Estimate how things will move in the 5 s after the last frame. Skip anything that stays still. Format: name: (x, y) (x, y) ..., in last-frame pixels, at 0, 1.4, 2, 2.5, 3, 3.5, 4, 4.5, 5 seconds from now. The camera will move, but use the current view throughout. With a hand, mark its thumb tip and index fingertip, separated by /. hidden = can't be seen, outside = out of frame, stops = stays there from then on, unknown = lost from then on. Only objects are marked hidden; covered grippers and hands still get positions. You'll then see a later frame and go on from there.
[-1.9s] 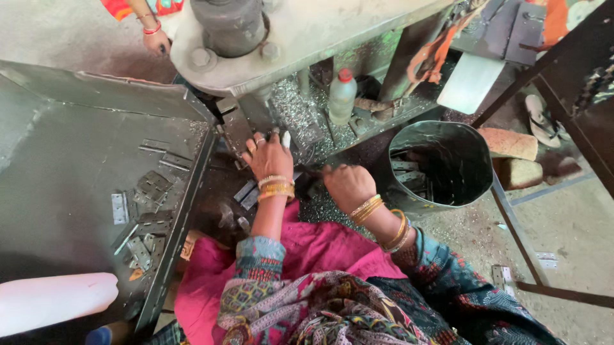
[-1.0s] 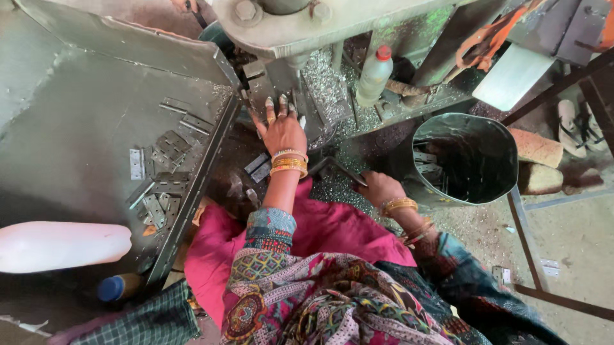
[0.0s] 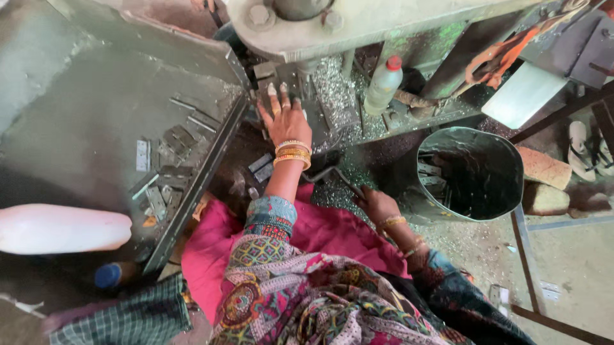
bent metal lever handle: (345, 181) (343, 160) (345, 168) (349, 167) (354, 176) (354, 184) (353, 177) (353, 173) (348, 164)
bunch of metal hinges: (203, 121) (282, 113) (312, 126) (301, 111) (301, 111) (299, 101) hidden hidden hidden
left hand: (300, 113)/(297, 103) (281, 115)/(269, 106) (324, 133)/(318, 128) (308, 118)/(304, 106) (309, 123)/(304, 113) (306, 114)/(302, 100) (307, 110)/(305, 94) (328, 127)/(308, 117) (323, 120)/(321, 121)
right hand: (351, 200)/(360, 195) (356, 173)/(369, 163) (353, 186)/(366, 168) (356, 186)/(370, 169) (364, 196)/(376, 193) (360, 199)/(370, 196) (364, 203)/(373, 201) (371, 178)/(387, 168) (360, 147)/(370, 147)

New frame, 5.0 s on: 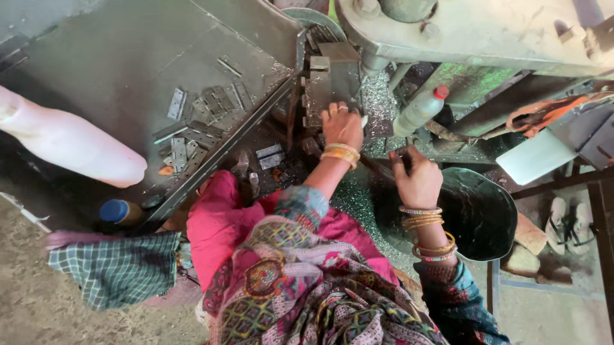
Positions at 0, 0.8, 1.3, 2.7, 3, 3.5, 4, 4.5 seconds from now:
bent metal lever handle: (374, 167) (364, 184) (364, 183) (364, 169) stops
bunch of metal hinges: (214, 103) (214, 103) (214, 103) (214, 103) (208, 104) (205, 119) (193, 123) (247, 104)
left hand: (356, 119)/(353, 120) (346, 123)/(338, 113) (341, 117)/(337, 117) (285, 99)/(280, 87) (225, 119)/(205, 100) (227, 133)/(211, 118) (221, 138)/(202, 130) (247, 114)/(243, 102)
right hand: (392, 153)/(400, 156) (371, 199)/(380, 200) (368, 206)/(377, 206) (389, 180)/(401, 178) (392, 179)/(403, 183) (386, 175)/(396, 178) stops

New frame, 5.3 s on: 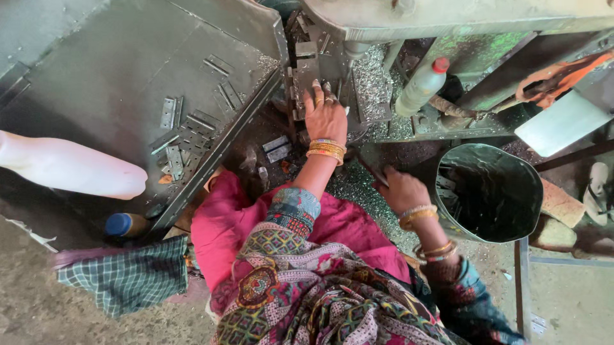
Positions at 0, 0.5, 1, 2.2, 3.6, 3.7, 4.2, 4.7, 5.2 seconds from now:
bunch of metal hinges: (327, 96) (326, 88) (328, 83) (339, 108) (329, 98) (328, 99) (328, 90) (326, 92) (325, 96)
left hand: (337, 105)/(331, 100) (338, 100)/(332, 91) (339, 104)/(337, 82) (349, 109)/(343, 99) (339, 111)/(336, 102) (339, 109)/(336, 99) (339, 111)/(333, 103) (336, 109)/(334, 106) (336, 106)/(330, 96)
right hand: (374, 188)/(387, 183) (369, 194)/(379, 194) (369, 197)/(381, 198) (378, 161)/(389, 153) (372, 194)/(381, 191) (372, 195)/(381, 190) (368, 190)/(378, 188) (372, 186)/(382, 181) (371, 190)/(382, 184)

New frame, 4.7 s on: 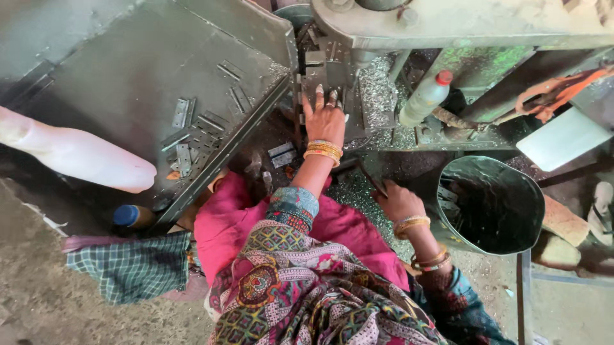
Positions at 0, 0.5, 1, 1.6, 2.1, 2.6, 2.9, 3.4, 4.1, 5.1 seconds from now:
bunch of metal hinges: (239, 100) (239, 100) (239, 100) (239, 100) (239, 100) (239, 100) (230, 106) (225, 111) (335, 113) (336, 92)
left hand: (342, 115)/(340, 112) (342, 112)/(336, 102) (335, 110)/(334, 106) (341, 101)/(339, 81) (338, 101)/(337, 87) (318, 101)/(321, 88) (256, 110)/(237, 90) (233, 117)/(227, 111) (345, 127)/(335, 118) (343, 107)/(339, 100)
right hand: (375, 192)/(386, 188) (375, 196)/(386, 191) (375, 199)/(385, 198) (371, 202)/(379, 199) (371, 199)/(380, 198) (379, 203)/(387, 196) (385, 193)/(399, 183) (378, 191)/(395, 183) (369, 186)/(386, 167) (377, 190)/(391, 183)

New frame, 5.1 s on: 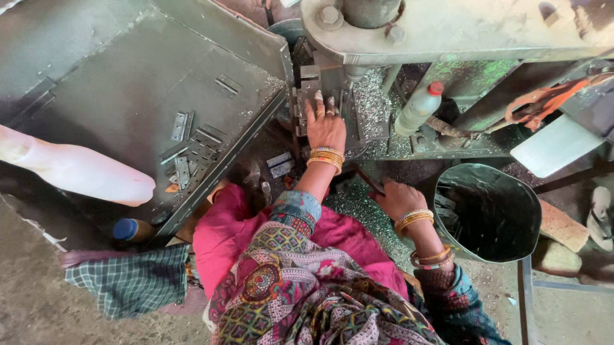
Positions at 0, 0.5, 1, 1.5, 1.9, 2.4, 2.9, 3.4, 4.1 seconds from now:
bent metal lever handle: (365, 178) (364, 184) (365, 198) (365, 190) (364, 179) (364, 181) (367, 180) (363, 189) (363, 189)
bunch of metal hinges: (329, 103) (324, 99) (327, 107) (322, 89) (342, 141) (327, 137) (331, 114) hidden hidden
left hand: (337, 118)/(333, 110) (331, 117)/(327, 114) (330, 117)/(330, 105) (337, 120)/(337, 104) (351, 146)/(347, 137) (337, 146)/(336, 133) (333, 132)/(331, 117) (329, 127)/(324, 116) (330, 119)/(328, 106)
right hand: (372, 197)/(386, 190) (366, 204)/(378, 204) (366, 214)/(373, 210) (367, 210)/(378, 208) (378, 175)/(391, 176) (375, 193)/(388, 188) (372, 197)/(384, 190) (365, 210)/(377, 209) (365, 203)/(375, 203)

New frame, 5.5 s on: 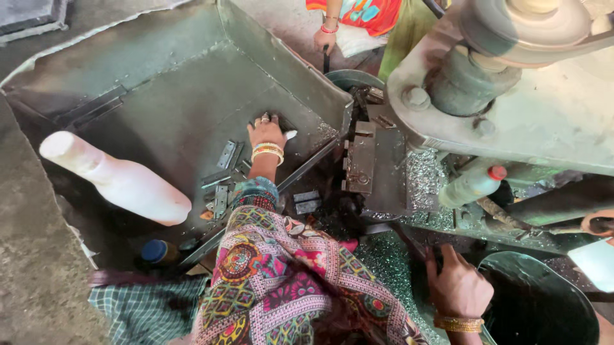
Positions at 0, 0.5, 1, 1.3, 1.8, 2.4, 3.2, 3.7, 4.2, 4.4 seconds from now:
bent metal lever handle: (405, 238) (405, 224) (413, 223) (408, 226) (402, 232) (398, 243) (409, 230) (401, 238) (392, 236) (398, 236)
metal hinge: (272, 120) (301, 157) (401, 175) (396, 157) hidden hidden hidden hidden hidden hidden
left hand: (293, 130)/(273, 111) (305, 159)/(301, 155) (390, 183)/(389, 168) (393, 172)/(383, 158) (389, 167)/(381, 153) (387, 159)/(389, 140) (389, 172)/(386, 168) (392, 171)/(380, 156) (382, 166)/(380, 155) (379, 162)/(378, 152)
right hand: (428, 247)/(442, 252) (426, 235)/(440, 237) (425, 233)/(438, 237) (421, 244)/(428, 237) (409, 254)/(421, 258) (403, 261)/(411, 260) (422, 240)/(438, 232) (403, 255)/(412, 257) (396, 256)/(404, 258) (401, 253)/(410, 255)

